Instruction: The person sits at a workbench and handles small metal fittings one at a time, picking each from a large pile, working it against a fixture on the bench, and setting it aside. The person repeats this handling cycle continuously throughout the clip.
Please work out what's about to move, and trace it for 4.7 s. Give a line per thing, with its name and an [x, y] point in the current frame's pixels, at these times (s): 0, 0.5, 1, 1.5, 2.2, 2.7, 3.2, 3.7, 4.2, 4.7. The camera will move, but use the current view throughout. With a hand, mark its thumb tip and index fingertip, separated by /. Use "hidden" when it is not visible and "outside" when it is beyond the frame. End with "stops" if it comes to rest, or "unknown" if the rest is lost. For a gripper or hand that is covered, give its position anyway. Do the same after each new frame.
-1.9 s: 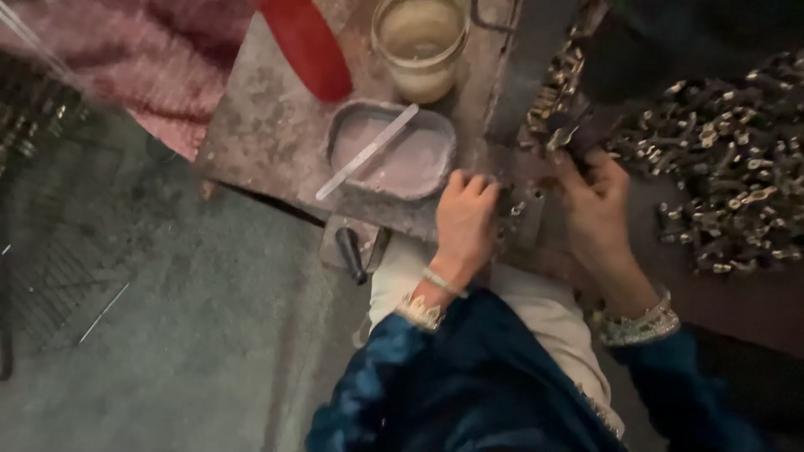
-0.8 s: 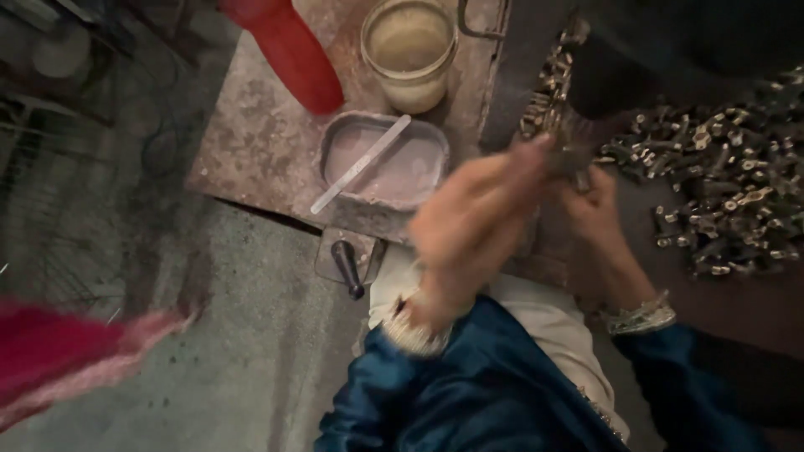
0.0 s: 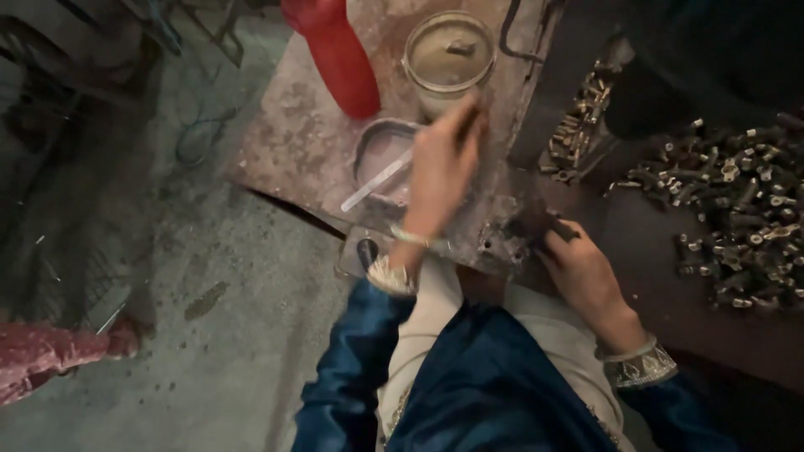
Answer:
black-handled gripping tool: [553, 229] [584, 188] [588, 181] [576, 186] [587, 160] [597, 160] [613, 167] [605, 195] [602, 191] [594, 184]
small metal fitting: hidden [566, 173] [566, 163] [556, 163] [561, 154] [571, 158] [584, 154] [587, 172] [585, 170] [577, 163]
short metal pin: hidden hidden hidden hidden [645, 265] [645, 265] [567, 238] [501, 215] [444, 195] [508, 239]
left hand: [482, 123]/[477, 92] [571, 186]/[553, 151] [566, 250]/[577, 232] [594, 243]/[602, 227] [535, 259]/[565, 238] [646, 304]/[666, 292] [667, 328]/[665, 324] [440, 203]/[449, 194] [445, 192]/[445, 183] [502, 253]/[499, 240]
right hand: [540, 254]/[540, 235] [567, 190]/[564, 168] [571, 186]/[566, 168] [557, 184]/[555, 164] [574, 169]/[557, 156] [583, 179]/[563, 165] [586, 188]/[565, 169] [587, 183]/[585, 180] [582, 188]/[583, 201] [575, 182]/[574, 184]

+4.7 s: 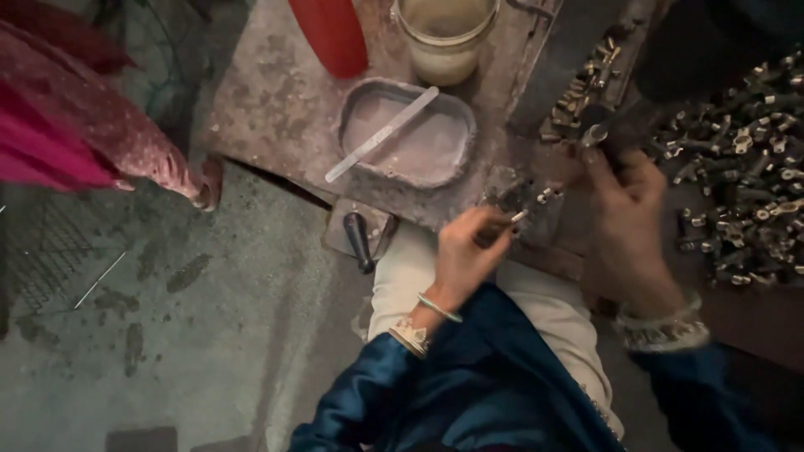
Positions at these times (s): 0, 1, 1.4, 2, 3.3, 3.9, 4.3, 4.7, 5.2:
black-handled gripping tool: [612, 158] [606, 160] [607, 160] [602, 170] [565, 202] [594, 167] [592, 152] [617, 123] [590, 154]
small metal fitting: [594, 134] [588, 142] [590, 139] [585, 147] [537, 205] hidden hidden hidden hidden
small metal fitting: [515, 196] [521, 203] [524, 206] [493, 227] hidden [568, 150] [575, 127] [586, 117] [563, 147]
small metal fitting: hidden hidden hidden hidden hidden hidden hidden [583, 259] [524, 216]
left hand: [509, 231]/[506, 217] [538, 208]/[556, 189] [515, 206]/[518, 188] [493, 232]/[485, 210] [511, 180]/[514, 154] [524, 200]/[535, 175] [662, 183]/[672, 166] [582, 261]/[579, 259] [525, 259]/[551, 236]
right hand: [592, 156]/[590, 157] [586, 157]/[579, 149] [586, 164]/[581, 159] [583, 167]/[575, 162] [559, 226]/[563, 209] [587, 162]/[581, 140] [577, 151]/[568, 150] [589, 165]/[584, 141] [589, 154]/[572, 140]

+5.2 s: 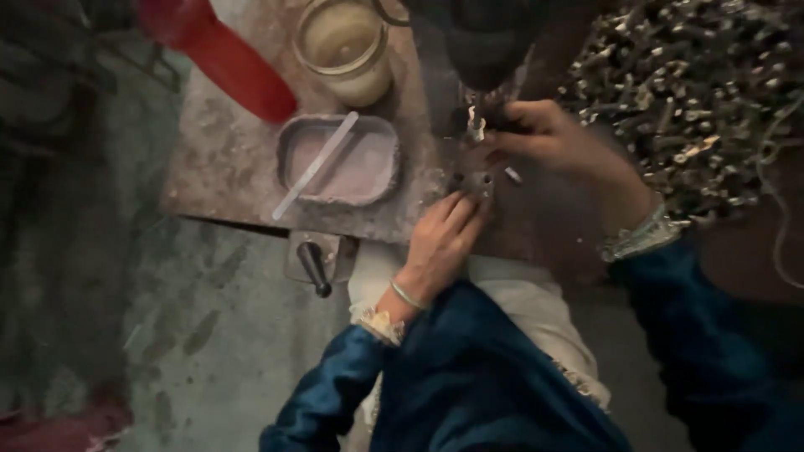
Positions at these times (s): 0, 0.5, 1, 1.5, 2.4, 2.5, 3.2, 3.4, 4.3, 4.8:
black-handled gripping tool: [501, 121] [508, 110] [524, 128] [527, 129] [515, 134] [515, 133] [505, 145] [509, 137] [512, 190] [495, 191]
small metal fitting: [475, 122] [480, 110] [497, 111] [503, 111] [493, 115] [492, 115] [483, 127] [485, 118] [479, 180] hidden
small metal fitting: [462, 195] [457, 195] [457, 195] [457, 195] [457, 195] [457, 195] [430, 203] [433, 207] hidden hidden
short metal pin: [513, 175] [467, 177] [427, 179] [391, 181] [458, 216] [458, 208] hidden hidden hidden hidden
left hand: [476, 234]/[489, 207] [544, 166]/[542, 173] [420, 209]/[415, 200] [384, 181]/[389, 173] [460, 225]/[455, 215] [458, 213]/[447, 207] [439, 207]/[428, 189] [439, 211]/[430, 190] [452, 204]/[452, 178] [391, 144]/[381, 122]
right hand: [498, 121]/[483, 112] [493, 138]/[479, 128] [495, 144]/[492, 143] [504, 133]/[507, 149] [498, 129]/[495, 122] [493, 140]/[488, 138] [485, 141]/[477, 131] [487, 139]/[479, 131] [494, 198]/[504, 193] [493, 213]/[491, 196]

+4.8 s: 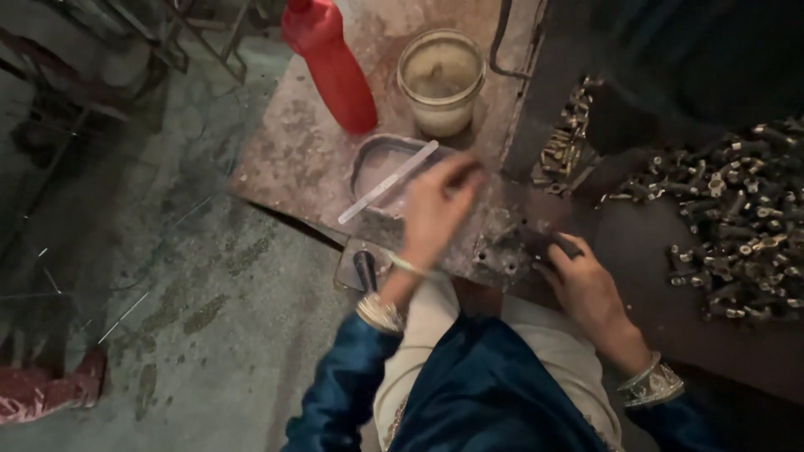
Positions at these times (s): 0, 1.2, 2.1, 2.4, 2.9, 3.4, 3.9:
black-handled gripping tool: [554, 246] [581, 183] [589, 173] [597, 180] [607, 197] [614, 205] [592, 202]
small metal fitting: hidden [570, 160] [567, 166] [571, 167] [585, 175] [592, 184] [573, 184]
small metal fitting: hidden hidden [530, 224] [512, 239] stops
short metal pin: hidden hidden [589, 233] [556, 230] [499, 224] [440, 218] [514, 258]
left hand: [483, 178]/[477, 157] [587, 203]/[560, 192] [535, 250]/[542, 234] [592, 268]/[590, 262] [421, 204]/[425, 198] [433, 210]/[439, 202] [504, 268]/[504, 257]
right hand: [547, 265]/[549, 249] [562, 183]/[554, 168] [572, 188]/[557, 173] [577, 186]/[568, 178] [591, 203]/[605, 194] [593, 201]/[602, 199] [575, 201]/[581, 197]

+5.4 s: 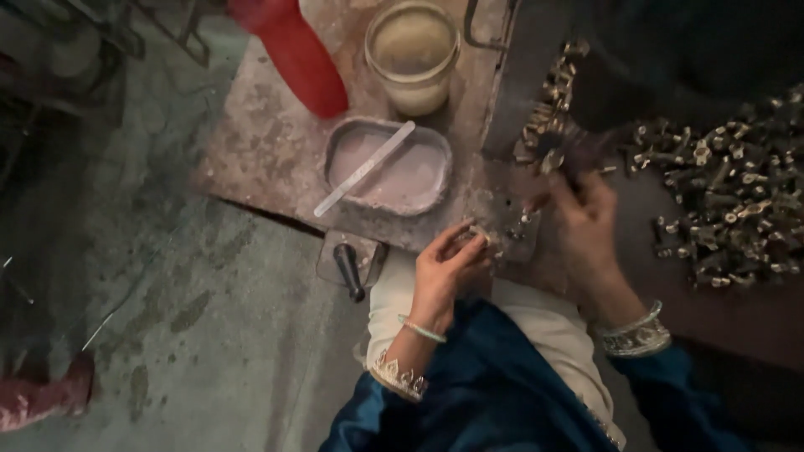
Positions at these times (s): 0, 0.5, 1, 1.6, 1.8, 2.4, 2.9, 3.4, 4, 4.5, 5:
black-handled gripping tool: [570, 180] [557, 188] [536, 244] [561, 178] [567, 175] [546, 166] [563, 155] [557, 163] [581, 162] [591, 171] [589, 172]
small metal fitting: [551, 159] [551, 157] [496, 235] hidden hidden hidden hidden hidden hidden hidden hidden
small metal fitting: [477, 236] hidden hidden [540, 165] [550, 155] [525, 144] [533, 149] [529, 156] [555, 146] [572, 149] [571, 149]
small metal fitting: hidden hidden hidden hidden hidden hidden [548, 301] [502, 228] [493, 221] stops
short metal pin: hidden hidden hidden hidden hidden hidden hidden [553, 242] hidden hidden [408, 191]
left hand: [476, 243]/[473, 224] [520, 203]/[529, 174] [483, 224]/[485, 209] [534, 184]/[531, 160] [540, 172]/[533, 144] [629, 153]/[635, 144] [542, 297]/[561, 283] [512, 260]/[546, 237] [553, 259]/[559, 238] [400, 189]/[405, 184] [397, 187]/[404, 177]
right hand: [555, 177]/[549, 169] [547, 197]/[541, 182] [529, 265]/[530, 246] [546, 187]/[541, 169] [548, 172]/[544, 154] [530, 165]/[522, 162] [546, 166]/[533, 161] [548, 171]/[533, 160] [552, 165]/[544, 158] [575, 170]/[584, 179] [569, 168]/[571, 171]

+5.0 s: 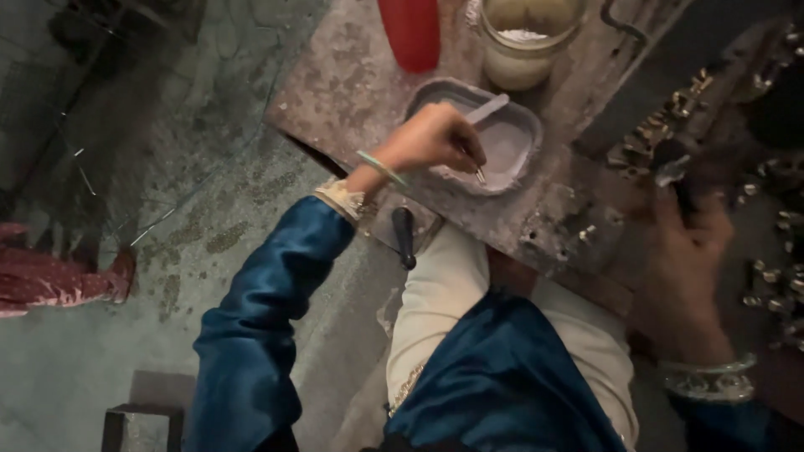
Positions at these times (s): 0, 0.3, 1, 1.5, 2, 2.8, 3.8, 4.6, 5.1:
black-handled gripping tool: [685, 200] [663, 188] [666, 200] [666, 206] [657, 204] [601, 267] [655, 200] [625, 184] [679, 155]
small metal fitting: [671, 171] [646, 160] [653, 171] [652, 177] [638, 180] [562, 237] hidden hidden hidden
small metal fitting: [562, 230] [562, 230] [547, 232] [541, 228] [557, 216] hidden [645, 172] [597, 160] [640, 147]
short metal pin: [480, 176] [533, 233] hidden hidden hidden hidden hidden hidden hidden
left hand: [470, 168]/[481, 160] [514, 238]/[516, 231] [556, 237]/[550, 224] [547, 236]/[547, 218] [560, 230]/[556, 197] [558, 210]/[560, 191] [647, 183]/[636, 143] [641, 252]/[693, 218] [605, 261]/[649, 247]
right hand: [663, 191]/[663, 194] [647, 186]/[658, 184] [646, 195]/[645, 196] [640, 200]/[631, 196] [636, 197]/[629, 186] [581, 282]/[587, 266] [641, 193]/[640, 175] [610, 183]/[604, 166] [647, 172]/[625, 157]

